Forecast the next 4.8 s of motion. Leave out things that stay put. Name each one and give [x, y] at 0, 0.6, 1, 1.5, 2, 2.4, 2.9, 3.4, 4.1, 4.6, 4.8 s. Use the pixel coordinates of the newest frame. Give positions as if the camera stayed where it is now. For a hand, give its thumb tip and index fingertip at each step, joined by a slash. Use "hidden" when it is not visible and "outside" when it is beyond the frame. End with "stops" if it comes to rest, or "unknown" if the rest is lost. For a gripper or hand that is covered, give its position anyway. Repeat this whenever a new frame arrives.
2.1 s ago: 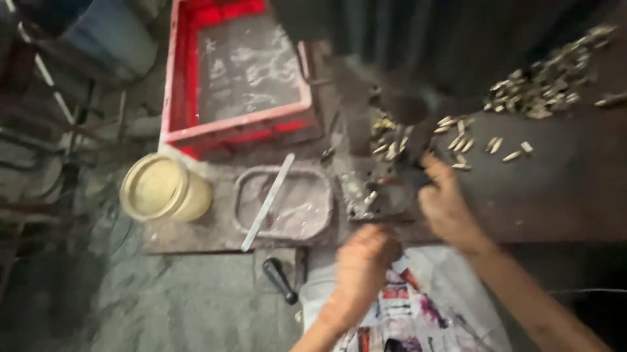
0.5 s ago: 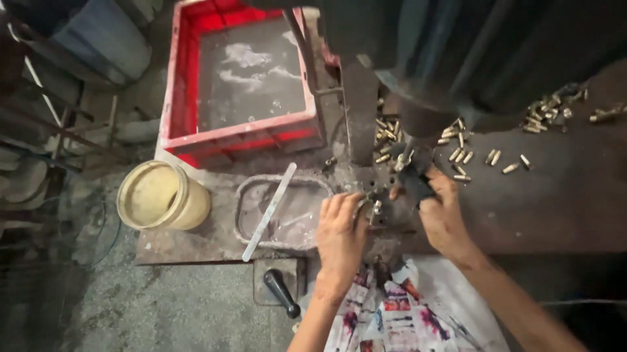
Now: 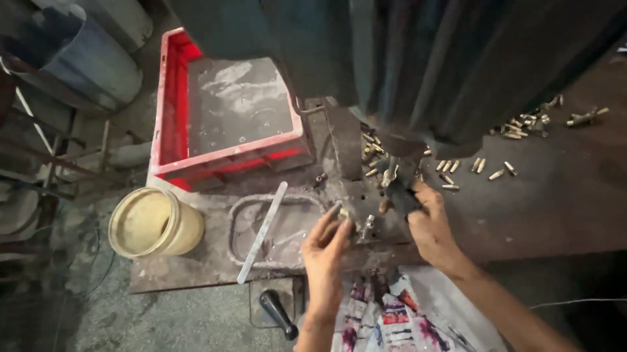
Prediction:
dark rag: [402, 197] [404, 195] [406, 216] [377, 210] [400, 201] [394, 201] [393, 193] [396, 191] [393, 191] [407, 196] [407, 197]
brass valve body: [389, 177] [386, 176] [388, 204] hidden hidden hidden hidden hidden hidden hidden hidden
brass valve body: [343, 213] [344, 199] [359, 202] [376, 188] [394, 174] [387, 174] [380, 173] [383, 173] [376, 177] [393, 181] [391, 181]
brass valve body: hidden hidden hidden hidden hidden hidden hidden [385, 246] [343, 242] [315, 239] [306, 239]
left hand: [350, 224]/[342, 205] [352, 213]/[328, 182] [355, 213]/[359, 189] [293, 214]/[286, 194] [386, 188]/[382, 169] [442, 212]/[440, 194] [467, 162]/[471, 149] [397, 251]/[399, 234] [438, 263]/[446, 253] [313, 241]/[316, 235] [312, 238]/[312, 230]
right hand: [398, 197]/[385, 192] [412, 201]/[394, 187] [421, 229]/[406, 204] [398, 242]/[371, 221] [406, 205]/[395, 189] [408, 215]/[405, 185] [408, 208]/[398, 177] [414, 201]/[401, 171] [403, 202]/[380, 178] [406, 206]/[391, 189] [408, 212]/[393, 191]

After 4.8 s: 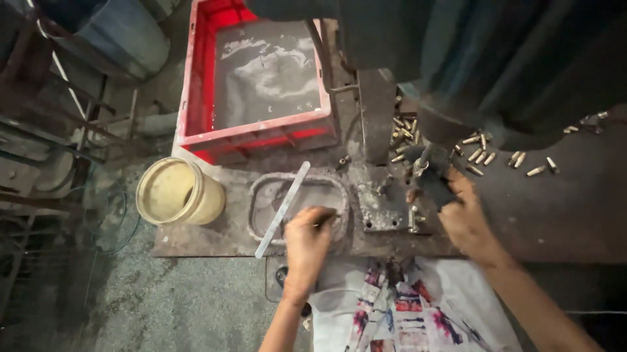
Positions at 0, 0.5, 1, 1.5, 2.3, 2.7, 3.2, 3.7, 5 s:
dark rag: [435, 184] [426, 184] [429, 181] [430, 186] [432, 186] [432, 183] [445, 213] [422, 210] [429, 170]
brass valve body: [420, 166] [413, 164] [418, 163] [419, 166] [419, 160] [417, 162] [429, 193] [262, 55] hidden
brass valve body: [325, 219] [388, 252] [385, 244] [394, 189] [410, 169] [386, 172] [402, 196] hidden [413, 151]
left hand: [331, 218]/[332, 210] [400, 254]/[397, 244] [402, 240]/[393, 235] [393, 197]/[392, 179] [413, 188]/[421, 164] [390, 179]/[363, 146] [411, 208]/[404, 185] [358, 211]/[356, 192] [499, 117]/[502, 103]
right hand: [435, 200]/[420, 177] [436, 195]/[420, 183] [433, 195]/[415, 174] [435, 198]/[414, 180] [426, 190]/[417, 170] [431, 196]/[424, 172] [455, 226]/[441, 200] [448, 233]/[423, 217] [443, 188]/[434, 152]

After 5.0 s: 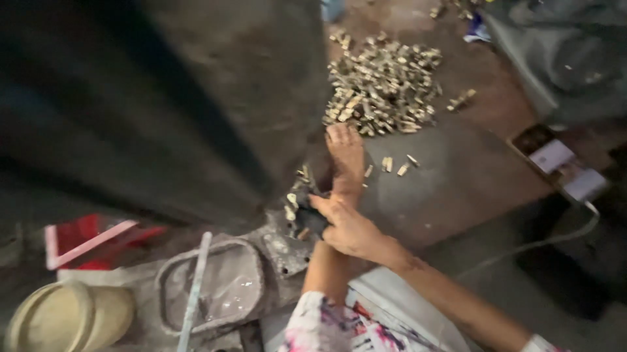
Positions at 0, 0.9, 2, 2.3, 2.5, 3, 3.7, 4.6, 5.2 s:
dark rag: [312, 216] [320, 213] [314, 232] [312, 235] [322, 230] [310, 233] [317, 234] [315, 234] [325, 223]
brass valve body: [292, 205] [298, 212] [289, 225] [282, 232] [289, 229] [284, 225] [292, 225] [292, 224] [299, 218]
brass valve body: hidden hidden [228, 312] [243, 305] [226, 311] [294, 295] [289, 249] [260, 290] [230, 270]
left hand: [356, 145]/[353, 133] [302, 276]/[295, 246] [228, 314]/[229, 301] [245, 304]/[245, 296] [232, 314]/[233, 303] [305, 294]/[297, 285] [291, 251]/[284, 243] [277, 289]/[262, 270] [241, 278]/[201, 268]
right hand: [329, 228]/[310, 199] [332, 226]/[296, 214] [324, 240]/[303, 233] [324, 250]/[299, 239] [336, 245]/[316, 227] [323, 245]/[295, 229] [324, 243]/[304, 234] [316, 237]/[296, 232] [326, 238]/[314, 227]

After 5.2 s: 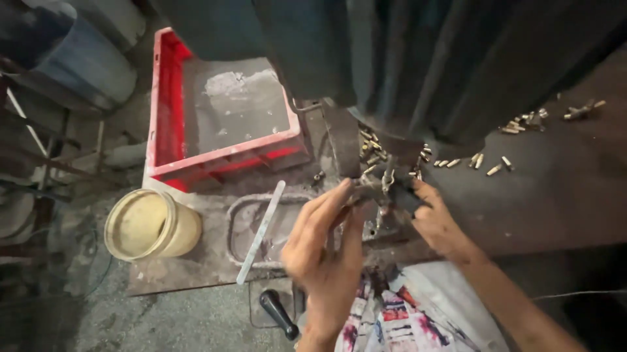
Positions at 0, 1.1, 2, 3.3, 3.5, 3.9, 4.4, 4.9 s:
dark rag: [404, 196] [612, 110] [548, 83] [568, 134] [561, 119] [600, 69] [533, 112] [467, 155]
brass valve body: [387, 181] [200, 114] hidden hidden hidden hidden hidden hidden
brass valve body: [361, 193] [271, 250] [343, 275] [357, 284] [360, 283] [352, 287] hidden hidden
pile of brass fittings: [525, 121] [525, 121] [525, 121] [525, 121] [525, 121] [525, 121] [523, 92] [508, 159]
left hand: [362, 206]/[344, 181] [287, 256]/[268, 228] [356, 280]/[352, 255] [368, 291]/[362, 265] [372, 294]/[367, 264] [363, 299]/[360, 270] [435, 294]/[433, 266] [496, 232]/[457, 179]
right hand: [401, 210]/[391, 196] [585, 117]/[599, 104] [534, 102]/[570, 76] [582, 147]/[593, 134] [569, 121]/[575, 111] [584, 83]/[596, 70] [467, 88]/[474, 65] [467, 174]/[472, 140]

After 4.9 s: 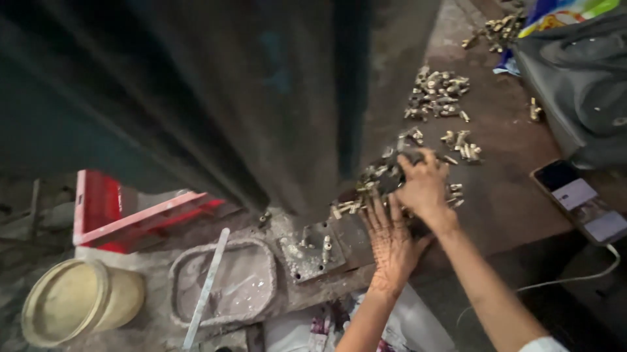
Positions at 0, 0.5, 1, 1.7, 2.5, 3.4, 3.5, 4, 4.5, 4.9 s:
dark rag: [398, 171] [434, 136] [516, 182] [467, 194] [363, 341] [342, 229] [337, 233] [335, 239] [344, 211] [343, 207]
pile of brass fittings: [411, 176] [409, 193] [410, 195] [398, 192] stops
left hand: [432, 238]/[389, 196] [431, 233]/[382, 196] [432, 236]/[381, 198] [427, 240]/[375, 201] [301, 298]/[316, 298] [319, 241]/[300, 218] [304, 250]/[295, 236] [374, 253]/[376, 243] [337, 286]/[331, 264] [313, 271]/[304, 245]
right hand: [400, 189]/[399, 157] [447, 148]/[442, 127] [518, 179]/[508, 184] [464, 193]/[466, 180] [369, 334]/[357, 336] [352, 247]/[345, 223] [349, 245]/[347, 220] [352, 240]/[350, 213] [356, 216]/[336, 215] [355, 215]/[334, 212]

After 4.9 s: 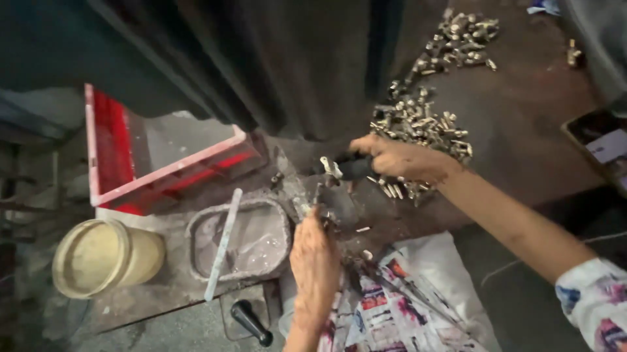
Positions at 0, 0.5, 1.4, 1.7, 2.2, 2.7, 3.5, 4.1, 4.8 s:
dark rag: [355, 166] [357, 172] [320, 179] [316, 168] [317, 167] [315, 163] [316, 165] [320, 167] [377, 262]
brass valve body: [331, 168] [335, 171] [337, 171] [335, 171] [335, 176] [332, 174] [334, 174] [343, 174] hidden
brass valve body: hidden hidden [253, 265] [263, 248] [273, 251] [316, 240] [305, 209] [305, 209] [343, 290]
left hand: [325, 231]/[316, 206] [461, 207]/[472, 183] [262, 268]/[259, 258] [270, 254]/[269, 248] [277, 258]/[278, 250] [320, 249]/[314, 238] [311, 222]/[304, 206] [306, 222]/[278, 196] [344, 278]/[344, 258]
right hand: [367, 173]/[345, 172] [378, 177]/[342, 167] [317, 202]/[308, 189] [313, 165]/[317, 163] [312, 173]/[316, 173] [309, 170]/[309, 169] [318, 172]/[318, 180] [321, 178]/[312, 165] [398, 275]/[372, 236]

